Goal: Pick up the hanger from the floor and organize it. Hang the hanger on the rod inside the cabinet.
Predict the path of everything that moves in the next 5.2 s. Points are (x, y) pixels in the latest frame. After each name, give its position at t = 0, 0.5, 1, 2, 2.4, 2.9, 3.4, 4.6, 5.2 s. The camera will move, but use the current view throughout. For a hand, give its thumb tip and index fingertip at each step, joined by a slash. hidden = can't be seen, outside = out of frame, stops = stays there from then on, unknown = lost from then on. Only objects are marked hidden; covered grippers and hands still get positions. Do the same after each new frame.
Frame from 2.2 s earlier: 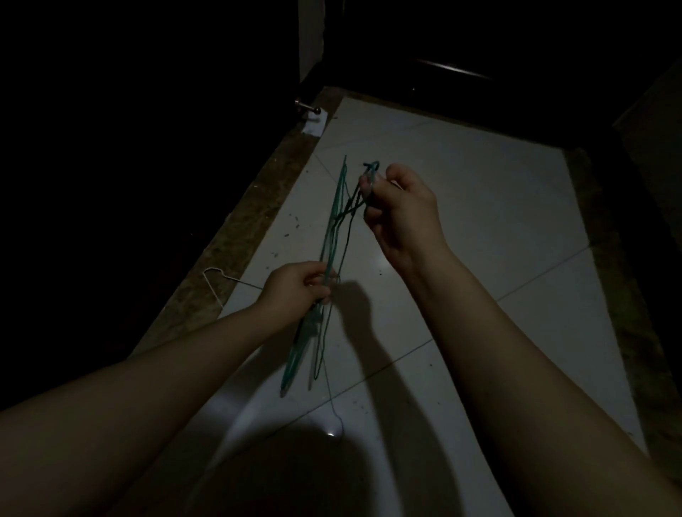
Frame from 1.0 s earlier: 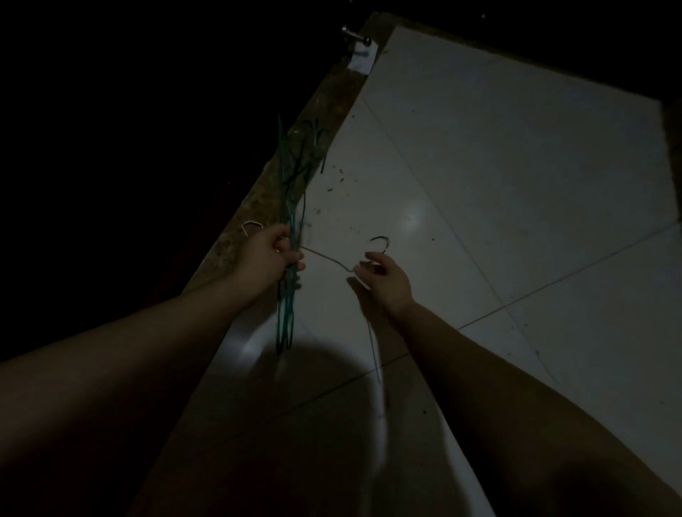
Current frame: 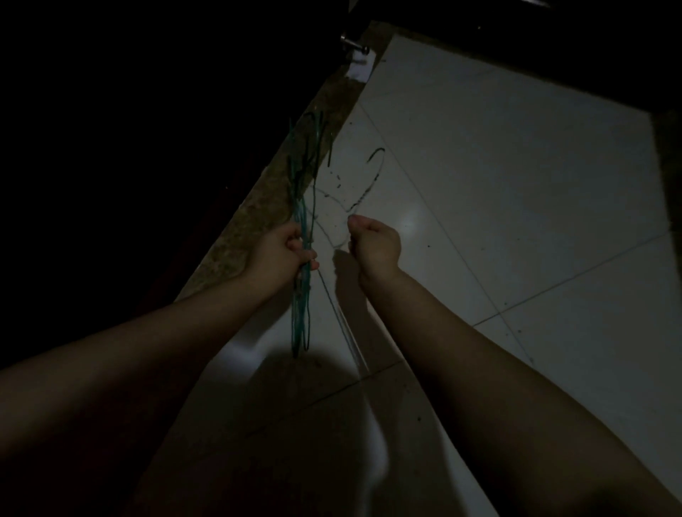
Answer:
white wire hanger: (341, 261) (368, 253) outside hidden hidden hidden hidden hidden hidden
dark green wire hanger: (309, 240) (360, 218) outside hidden hidden hidden hidden hidden hidden
green wire hanger: (302, 240) (355, 218) outside hidden hidden hidden hidden hidden hidden
green wire hanger: (298, 240) (351, 218) outside hidden hidden hidden hidden hidden hidden
left hand: (310, 252)/(311, 241) (362, 218)/(371, 203) outside unknown
right hand: (349, 223)/(346, 222) (364, 175)/(365, 168) outside unknown

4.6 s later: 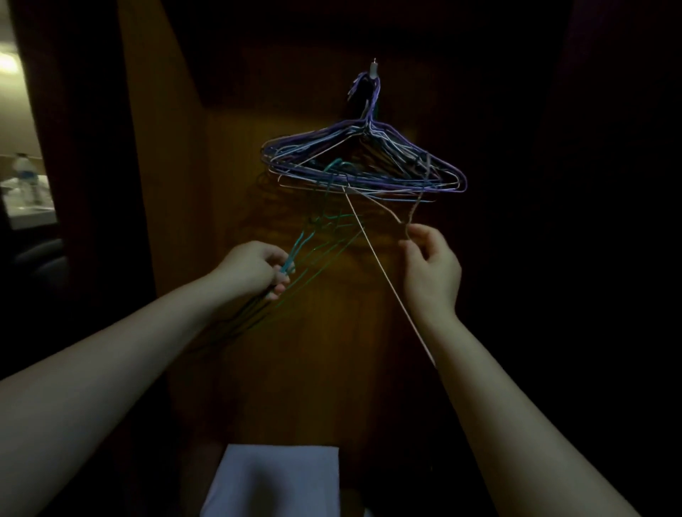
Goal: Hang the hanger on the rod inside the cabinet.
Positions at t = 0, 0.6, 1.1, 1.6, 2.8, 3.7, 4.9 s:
white wire hanger: (409, 272) (377, 199) (366, 131) (363, 157) (356, 156) stops
dark green wire hanger: (298, 274) (314, 267) (337, 217) (338, 226) (369, 341) (420, 150) (370, 158)
green wire hanger: (297, 263) (313, 250) (329, 190) (328, 203) (353, 331) (328, 241) (317, 215)
green wire hanger: (291, 258) (302, 243) (321, 186) (320, 199) (342, 323) (317, 235) (309, 211)
left hand: (283, 276)/(296, 267) (265, 240)/(278, 232) (286, 180)/(294, 171) (287, 195)/(297, 191) (314, 331)/(320, 317) (289, 233)/(296, 232) (287, 208)/(293, 208)
right hand: (409, 236)/(409, 220) (403, 163)/(397, 161) (384, 98)/(383, 100) (381, 120)/(381, 121) (381, 294)/(375, 298) (424, 102)/(420, 107) (383, 119)/(393, 120)

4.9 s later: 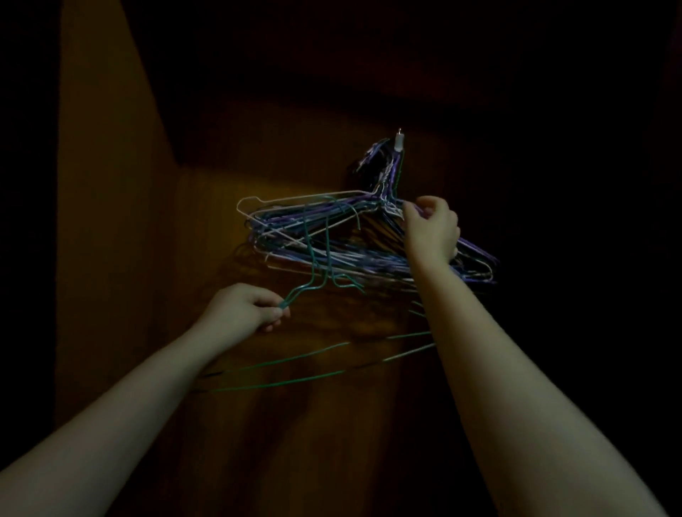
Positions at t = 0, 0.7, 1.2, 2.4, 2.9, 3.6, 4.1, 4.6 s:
green wire hanger: (327, 328) outside outside (385, 225) (377, 243) (371, 247) stops
green wire hanger: (312, 317) outside outside (336, 273) (334, 283) (341, 488) outside (397, 489)
left hand: (279, 310)/(290, 313) outside outside (305, 236)/(310, 246) (306, 250)/(310, 260) (305, 469)/(321, 479) outside (337, 439)/(309, 371)
right hand: (410, 199)/(419, 199) (361, 491)/outside (453, 513)/outside (410, 189)/(407, 194) (401, 207)/(400, 210) (341, 465)/(327, 465) outside (431, 454)/(417, 441)

